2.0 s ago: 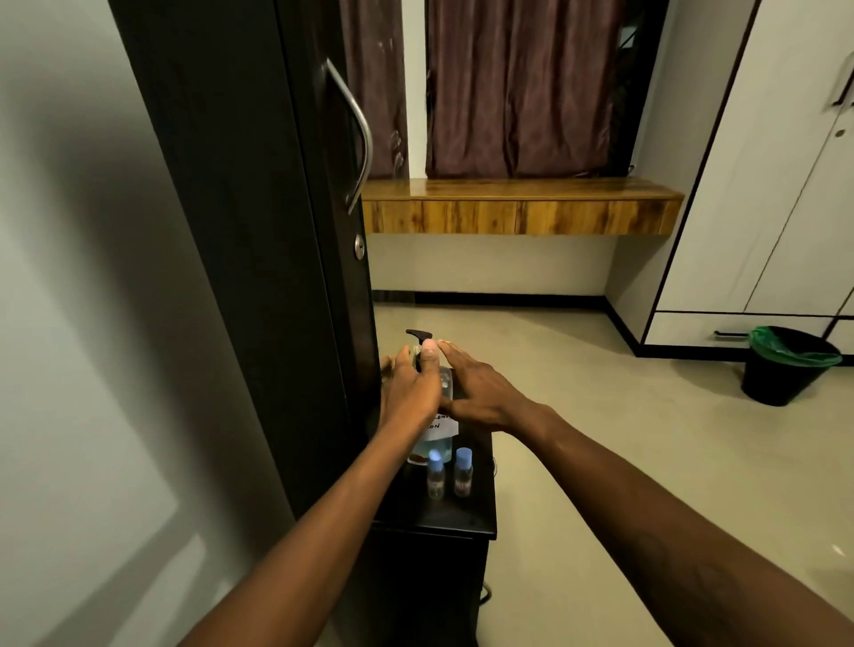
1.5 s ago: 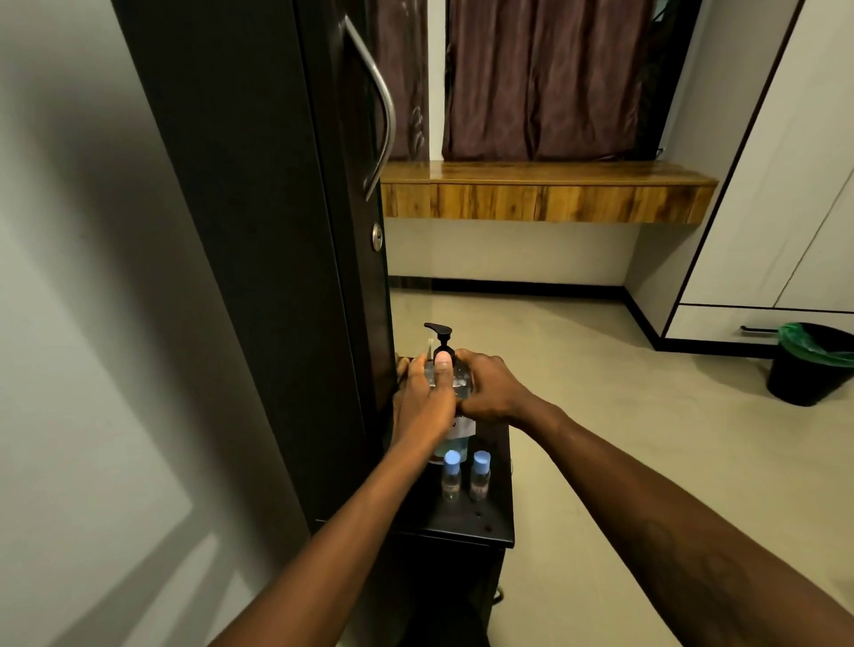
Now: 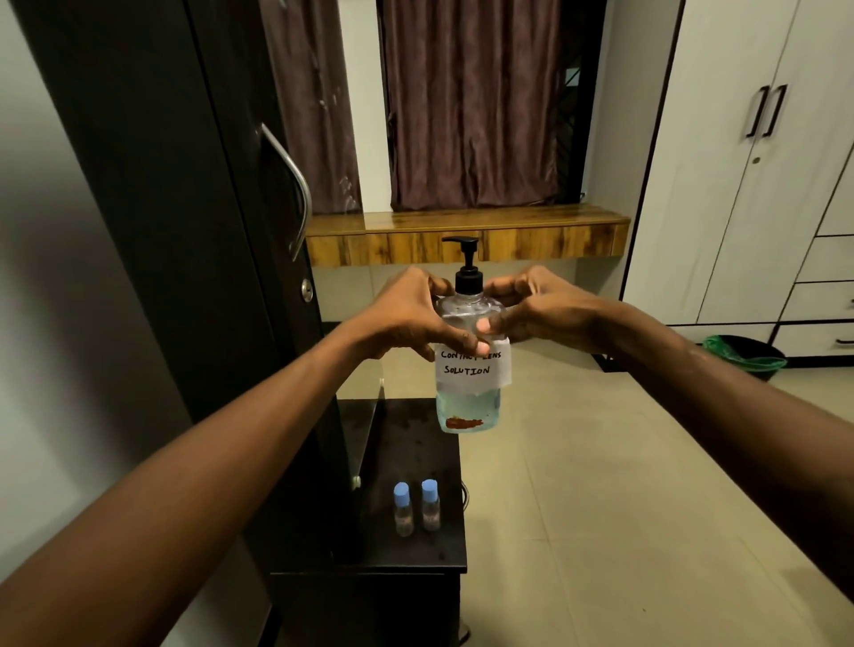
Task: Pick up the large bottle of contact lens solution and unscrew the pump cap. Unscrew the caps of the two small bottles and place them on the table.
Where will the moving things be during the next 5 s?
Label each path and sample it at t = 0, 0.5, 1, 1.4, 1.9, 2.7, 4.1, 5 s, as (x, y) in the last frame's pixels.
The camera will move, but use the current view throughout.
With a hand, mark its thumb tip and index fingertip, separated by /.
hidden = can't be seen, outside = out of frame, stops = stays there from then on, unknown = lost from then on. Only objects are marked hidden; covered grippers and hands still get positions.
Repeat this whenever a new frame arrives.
large clear labeled solution bottle: (468, 365) (452, 378) (440, 387) (443, 388) (436, 395) (409, 417) (406, 424) (381, 420)
black pump cap with white tube: (468, 268) (457, 284) (451, 295) (448, 299) (436, 307) (522, 265) (441, 460) (430, 465)
left hand: (478, 350)/(459, 311) (458, 363)/(448, 339) (450, 375)/(440, 347) (448, 373)/(446, 337) (444, 384)/(435, 348) (422, 402)/(398, 387) (420, 392)/(380, 376) (403, 521)/(389, 486)
right hand: (482, 328)/(466, 301) (437, 309)/(467, 306) (431, 321)/(438, 297) (417, 317)/(428, 281) (419, 326)/(429, 307) (521, 269)/(529, 264) (435, 443)/(448, 461) (405, 497)/(384, 486)

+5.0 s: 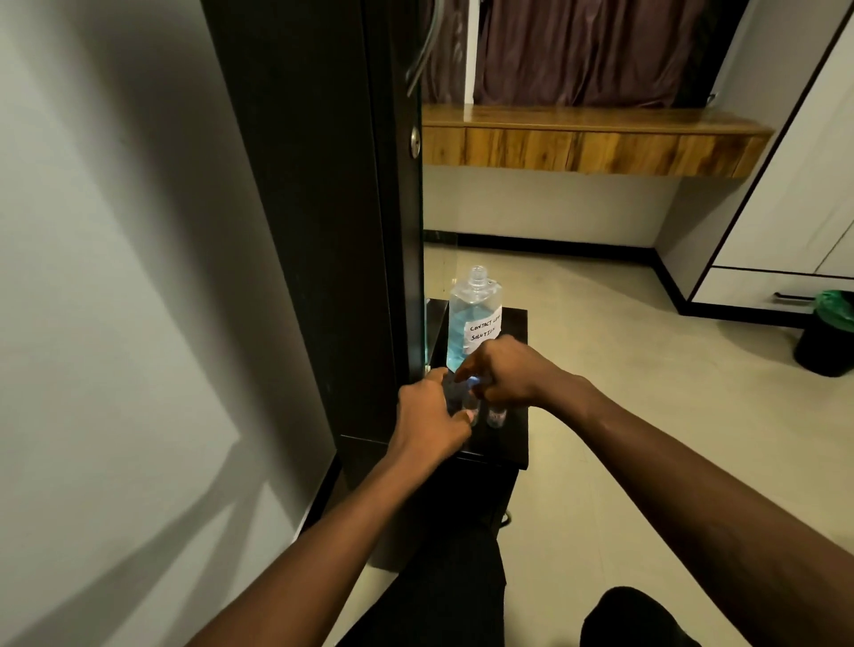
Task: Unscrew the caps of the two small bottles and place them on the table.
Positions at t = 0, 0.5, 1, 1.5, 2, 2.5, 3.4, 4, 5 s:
small clear bottle: (470, 406) (493, 329) (511, 328) (497, 339) (459, 369) (444, 405) (445, 403) hidden (446, 401)
small clear bottle: (496, 416) (496, 416) (496, 416) (496, 416) (496, 416) (496, 416) (496, 416) (503, 404) (592, 367)
small blue cap: (474, 383) (502, 305) (533, 294) (511, 311) (484, 315) (468, 375) (459, 391) stops
small blue cap: (502, 390) (502, 390) (502, 390) (502, 390) (502, 390) (502, 390) (502, 390) (511, 380) (606, 338)
left hand: (475, 411)/(463, 377) (517, 332)/(499, 305) (545, 327)/(526, 299) (521, 344)/(501, 312) (479, 370)/(461, 343) (462, 408)/(449, 393) (462, 415)/(441, 388) (494, 410)/(463, 369) (606, 376)/(590, 343)
right hand: (477, 390)/(456, 377) (494, 290)/(500, 291) (523, 308)/(503, 284) (527, 308)/(497, 312) (491, 318)/(478, 303) (480, 376)/(463, 373) (464, 401)/(454, 384) (509, 386)/(504, 380) (595, 339)/(587, 337)

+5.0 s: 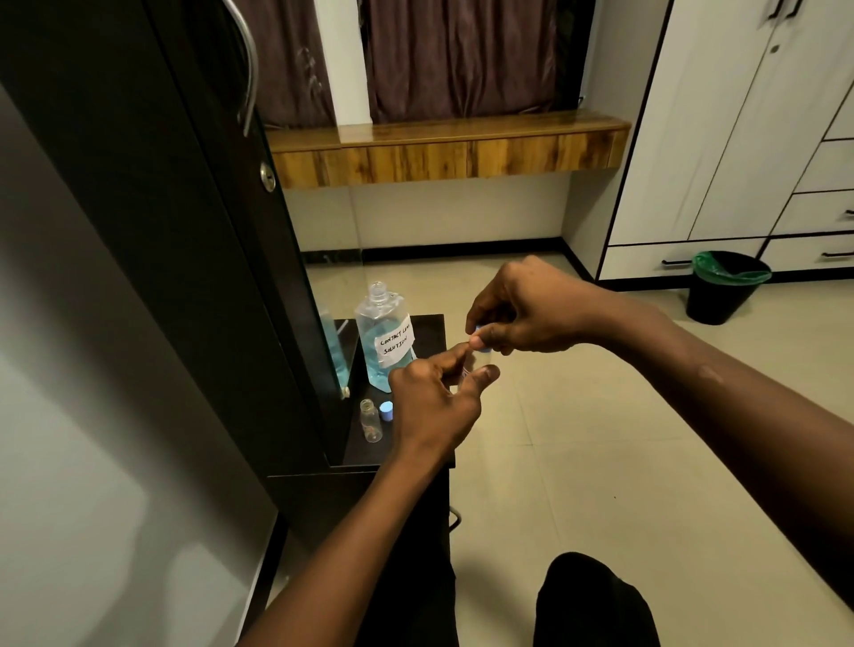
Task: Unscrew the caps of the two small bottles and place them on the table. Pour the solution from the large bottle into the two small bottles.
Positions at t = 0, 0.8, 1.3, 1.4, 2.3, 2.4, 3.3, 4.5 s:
large clear labeled solution bottle: (387, 340) (387, 340) (387, 340) (387, 340) (387, 340) (387, 340) (387, 340) (393, 311)
small clear bottle: (479, 360) (454, 358) (447, 368) (446, 369) (407, 422) (408, 423) stops
small blue cap: (480, 332) (453, 328) (446, 347) (447, 349) (422, 392) (421, 401) (419, 412) (419, 412)
left hand: (491, 366)/(475, 338) (467, 363)/(447, 337) (456, 367)/(443, 350) (455, 369)/(440, 349) (420, 423)/(394, 406) (420, 425)/(395, 408) (380, 387)/(353, 374) (394, 308)/(374, 283)
right hand: (474, 335)/(469, 333) (438, 338)/(456, 326) (420, 339)/(446, 332) (427, 338)/(449, 336) (423, 392)/(417, 384) (423, 398)/(417, 394) (420, 374)/(415, 357) (404, 314)/(402, 274)

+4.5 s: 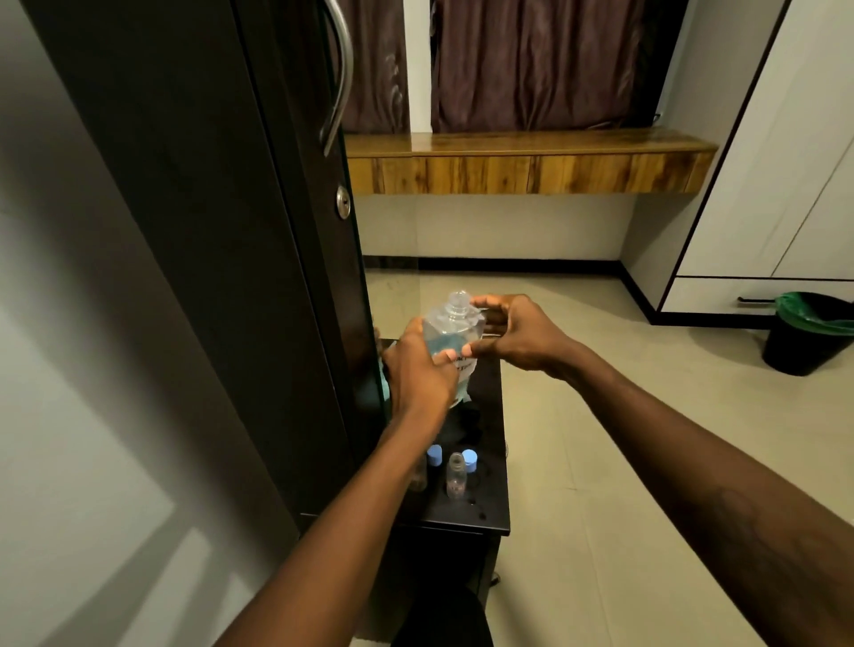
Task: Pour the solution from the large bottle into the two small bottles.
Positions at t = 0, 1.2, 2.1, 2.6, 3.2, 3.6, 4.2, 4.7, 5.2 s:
large clear labeled solution bottle: (454, 347) (572, 411) (555, 411) (562, 389) stops
small clear bottle: (456, 478) (456, 478) (471, 409) (480, 390) (486, 405) (488, 410) (491, 418) (491, 422) (491, 425)
left hand: (458, 348)/(438, 316) (499, 454)/(459, 417) (497, 427)/(471, 406) (503, 406)/(491, 374) (512, 420)/(488, 380) (514, 426)/(492, 383) (517, 434)/(496, 391) stops
right hand: (469, 355)/(468, 307) (561, 411)/(555, 364) (523, 428)/(532, 347) (544, 426)/(532, 348) (563, 425)/(536, 349) (570, 424)/(533, 352) (575, 420)/(528, 350) stops

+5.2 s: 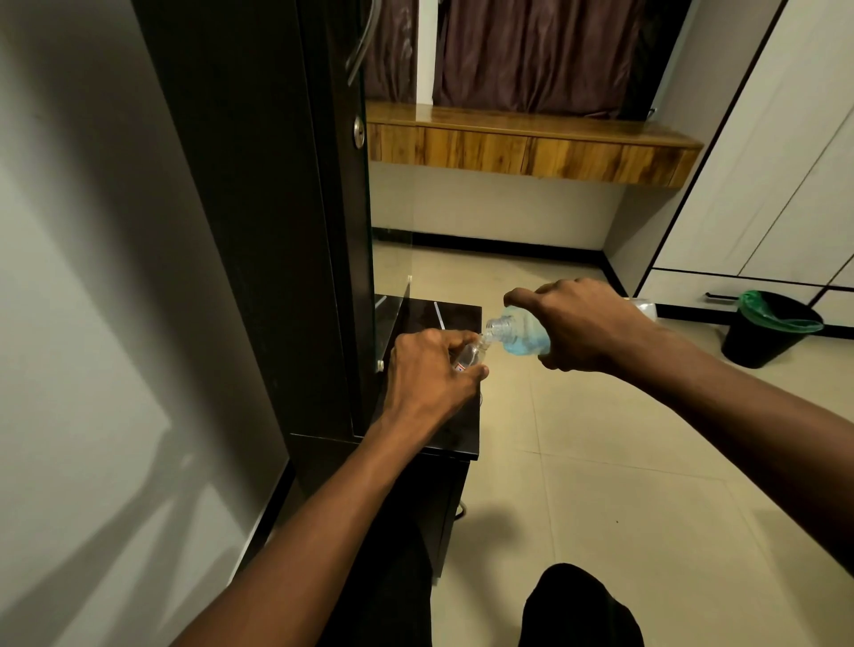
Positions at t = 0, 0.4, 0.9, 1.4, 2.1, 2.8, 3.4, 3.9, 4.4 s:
large clear labeled solution bottle: (539, 330) (537, 331) (538, 332) (537, 356) (526, 361) (520, 366) (523, 355) (530, 341) (533, 341)
small clear bottle: hidden hidden hidden hidden (398, 388) (398, 388) (425, 349) (451, 353) (459, 356)
small clear bottle: (470, 354) (468, 355) (469, 358) (462, 357) (444, 405) (446, 411) (446, 411) (446, 411) hidden
left hand: (490, 363)/(473, 326) (488, 364)/(471, 328) (489, 366)/(472, 330) (481, 369)/(465, 338) (459, 412)/(445, 385) (416, 397)/(384, 362) (451, 349)/(430, 326) (474, 355)/(453, 317) (483, 361)/(462, 324)
right hand: (545, 351)/(506, 290) (544, 352)/(505, 290) (543, 353)/(505, 293) (503, 376)/(505, 306) (495, 358)/(518, 303) (490, 364)/(511, 307) (494, 371)/(501, 307) (519, 370)/(507, 299) (530, 367)/(504, 298)

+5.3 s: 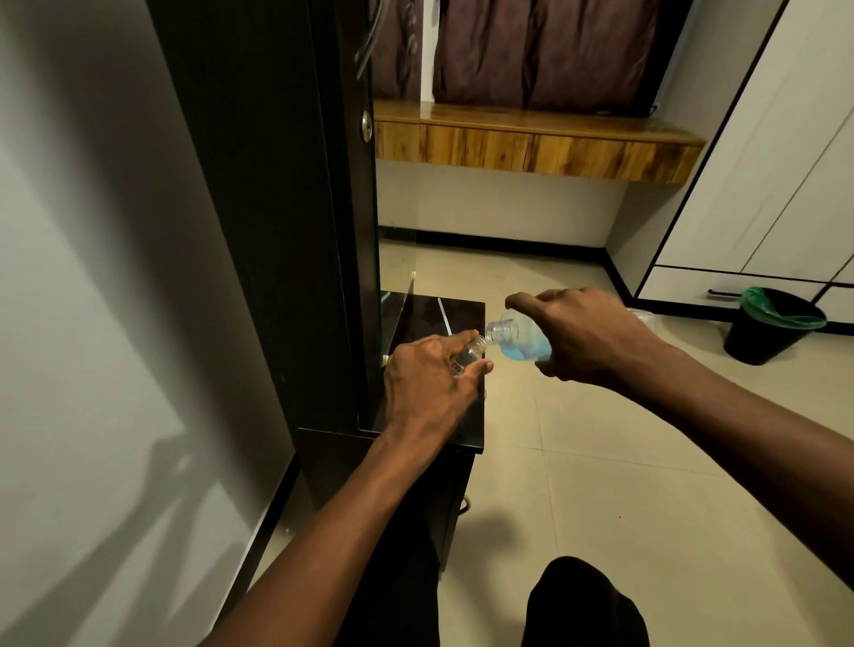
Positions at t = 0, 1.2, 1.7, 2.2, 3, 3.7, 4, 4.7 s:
large clear labeled solution bottle: (538, 337) (534, 339) (534, 340) (535, 340) (534, 338) (532, 339) (529, 340) (516, 351)
small clear bottle: (467, 355) (465, 362) (465, 364) (465, 364) (465, 362) (462, 362) (461, 361) (413, 382)
left hand: (491, 358)/(467, 323) (490, 364)/(468, 330) (491, 365)/(466, 330) (491, 366)/(467, 331) (491, 364)/(467, 330) (487, 364)/(463, 330) (486, 363)/(462, 331) (435, 382)/(418, 365)
right hand: (545, 358)/(509, 298) (545, 360)/(505, 304) (547, 359)/(502, 301) (545, 360)/(502, 301) (545, 358)/(501, 299) (542, 355)/(500, 299) (537, 358)/(497, 301) (479, 354)/(502, 282)

